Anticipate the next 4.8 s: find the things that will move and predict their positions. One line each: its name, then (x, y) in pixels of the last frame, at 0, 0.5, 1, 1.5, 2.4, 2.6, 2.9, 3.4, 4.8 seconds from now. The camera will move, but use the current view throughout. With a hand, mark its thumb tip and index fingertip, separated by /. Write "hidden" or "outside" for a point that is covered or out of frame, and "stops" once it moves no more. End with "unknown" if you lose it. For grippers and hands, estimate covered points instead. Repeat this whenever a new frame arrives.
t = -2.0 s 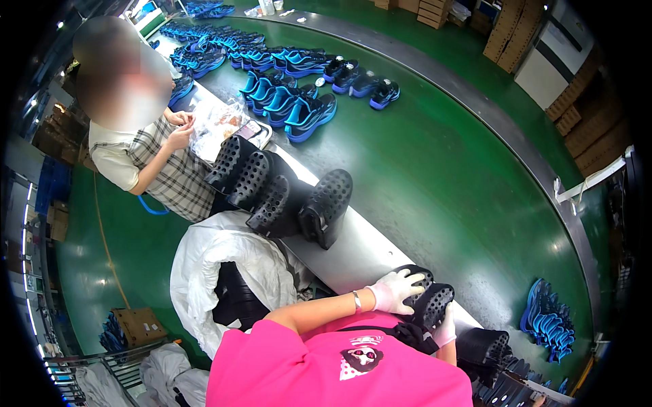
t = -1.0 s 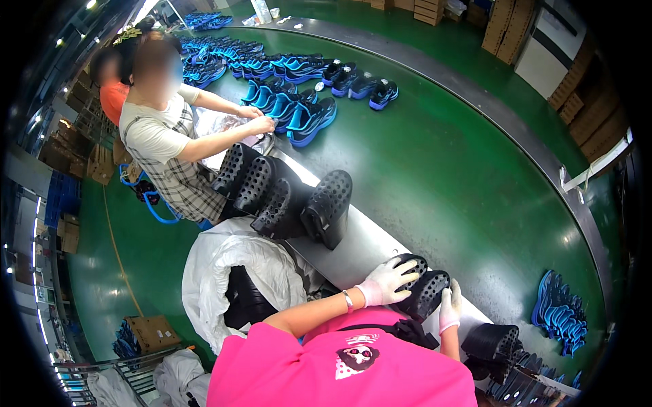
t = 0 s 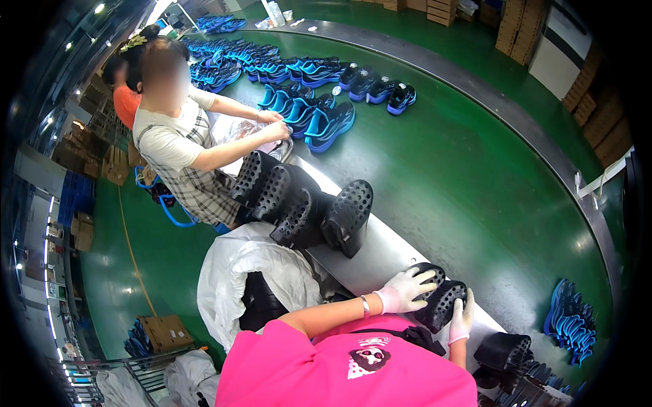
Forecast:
black and blue sneaker: (555, 306) (555, 306) (555, 306) (554, 304) (499, 244) (477, 238) (483, 240) stops
black and blue sneaker: hidden hidden hidden (564, 306) (519, 249) (501, 233) (498, 241) stops
black perforated shoe insert: (426, 280) (426, 280) (426, 280) (426, 280) (426, 280) (426, 280) (425, 281) (443, 278) (489, 260)
left hand: (423, 303)/(436, 286) (423, 300)/(435, 287) (412, 299)/(423, 288) (382, 305)/(391, 290) (395, 310)/(408, 294) (402, 310)/(415, 294) (404, 312)/(418, 292) (422, 308)/(438, 282) (485, 229)/(489, 221)
right hand: (458, 302)/(469, 290) (482, 300)/(490, 288) (550, 306)/(550, 305) (559, 324)/(560, 326) (509, 256)/(509, 258) (487, 250)/(492, 246) (464, 282)/(468, 274) (461, 293)/(465, 285) (494, 264)/(494, 274)

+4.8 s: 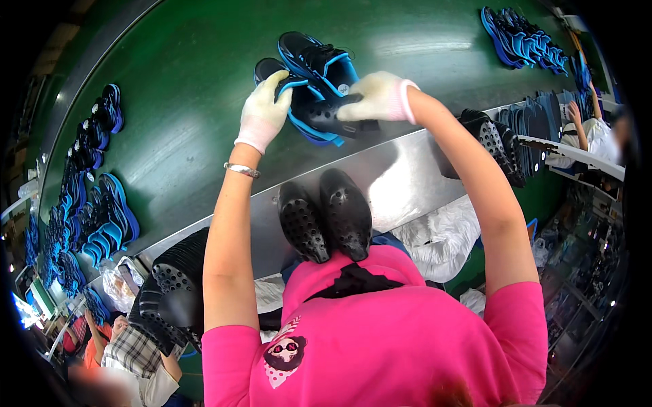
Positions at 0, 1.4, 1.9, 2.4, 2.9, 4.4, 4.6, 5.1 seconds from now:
black and blue sneaker: (297, 104) (283, 90) (243, 116) (221, 137) stops
black perforated shoe insert: (347, 217) (347, 217) (347, 217) (345, 209) (317, 198) (343, 75) hidden hidden
left hand: (287, 89)/(284, 74) (334, 126)/(325, 127) (258, 149)/(265, 136) (278, 184)/(268, 160) (309, 191)/(337, 172) (363, 117)/(352, 95) (361, 112)/(351, 110) (357, 106)/(350, 109)
right hand: (340, 116)/(360, 112) (302, 102)/(312, 99) (332, 184)/(333, 168) (358, 255)/(353, 230) (356, 258)/(349, 213) (355, 86)/(371, 86) (331, 87)/(345, 87) (327, 77)/(332, 82)

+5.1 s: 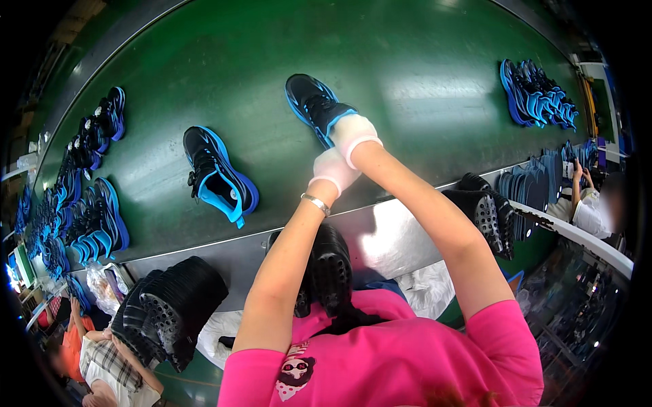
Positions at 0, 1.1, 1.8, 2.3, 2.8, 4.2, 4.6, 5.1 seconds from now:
black and blue sneaker: (219, 175) (210, 162) (231, 157) (208, 145) (101, 210) hidden hidden (114, 209)
black and blue sneaker: (319, 109) (277, 144) (280, 127) (252, 149) (122, 204) (137, 201) stops
black and blue sneaker: (512, 93) (512, 93) (512, 93) (512, 93) (512, 93) (510, 90) (505, 93) (425, 74)
black and blue sneaker: hidden hidden hidden hidden hidden (524, 91) (521, 94) (456, 86)
left hand: (359, 160)/(352, 161) (266, 169)/(236, 177) (283, 158)/(266, 161) (240, 162)/(228, 162) (102, 206)/(97, 201) (330, 276)/(317, 243) (334, 272)/(319, 241) (324, 270)/(313, 243)
right hand: (334, 127)/(338, 131) (370, 241)/(368, 230) (288, 154)/(294, 153) (271, 173)/(276, 169) (362, 228)/(362, 220) (527, 110)/(531, 111) (517, 109)/(523, 108) (452, 84)/(452, 84)

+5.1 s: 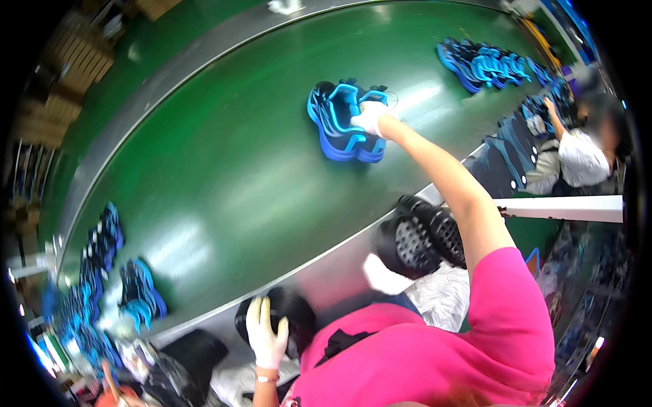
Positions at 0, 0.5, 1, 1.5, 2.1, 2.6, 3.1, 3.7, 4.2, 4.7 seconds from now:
black and blue sneaker: (332, 122) (245, 209) (246, 206) (246, 206) (246, 206) (246, 206) (240, 196) (239, 193) (248, 203) (250, 207)
black and blue sneaker: (367, 117) (267, 179) (272, 186) stops
black perforated shoe insert: (256, 332) (256, 332) (260, 316) (237, 326) (238, 298) (261, 252) hidden hidden hidden hidden
left hand: (283, 321)/(265, 302) (255, 333)/(246, 326) (281, 347)/(272, 330) (261, 352)/(236, 333) (226, 292)/(236, 273) (236, 253)/(252, 245) (273, 237)/(266, 229) (269, 234)/(267, 224) (268, 237)/(263, 214) (277, 239)/(271, 215)
right hand: (355, 120)/(361, 118) (266, 221)/(265, 208) (279, 311)/(274, 299) (259, 325)/(253, 311) (255, 322)/(276, 305) (272, 272)/(293, 262) (246, 220)/(249, 209) (240, 202)/(243, 204) (294, 206)/(288, 207) (321, 275)/(314, 273)

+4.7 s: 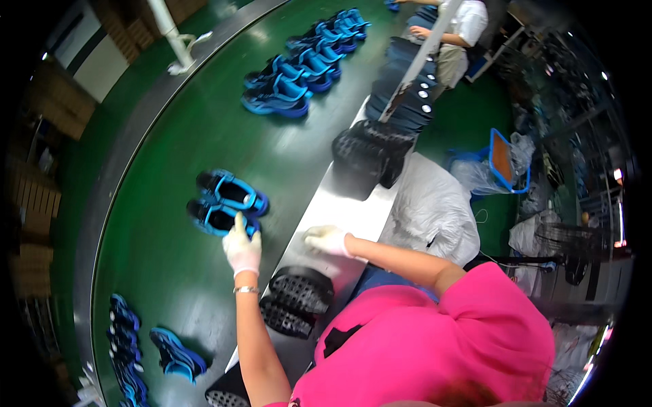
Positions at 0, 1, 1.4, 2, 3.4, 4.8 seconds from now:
black and blue sneaker: (221, 219) (200, 236) (200, 241) (195, 244) (193, 242) (185, 267)
black and blue sneaker: (233, 192) (218, 212) (219, 216) (218, 220) (217, 221) (202, 245)
black and blue sneaker: (275, 101) (275, 101) (275, 101) (275, 101) (268, 107) (228, 196)
black and blue sneaker: (276, 78) (276, 78) (269, 78) (269, 82) (273, 85) (252, 169)
left hand: (256, 232)/(240, 214) (237, 239)/(223, 241) (242, 254)/(229, 252) (240, 254)/(223, 253) (242, 276)/(234, 254) (225, 265)/(210, 269)
right hand: (308, 239)/(304, 244) (326, 70)/(330, 78) (266, 77)/(274, 58) (273, 82)/(273, 69) (274, 101)/(280, 103) (244, 212)/(249, 207)

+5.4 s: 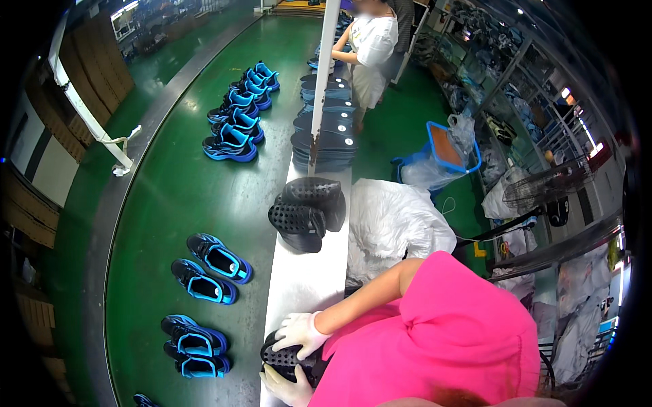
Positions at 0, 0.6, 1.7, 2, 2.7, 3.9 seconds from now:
black perforated shoe insert: (288, 353) (288, 353) (288, 353) (288, 353) (293, 371) (263, 312)
left hand: (294, 367)/(264, 363) (307, 380)/(281, 375) (309, 378)/(282, 371) (307, 374)/(280, 367) (303, 388)/(273, 381) (237, 312)/(237, 290)
right hand: (301, 356)/(277, 349) (291, 369)/(281, 367) (285, 366)/(275, 361) (288, 367)/(267, 364) (289, 368)/(271, 368) (269, 300)/(269, 314)

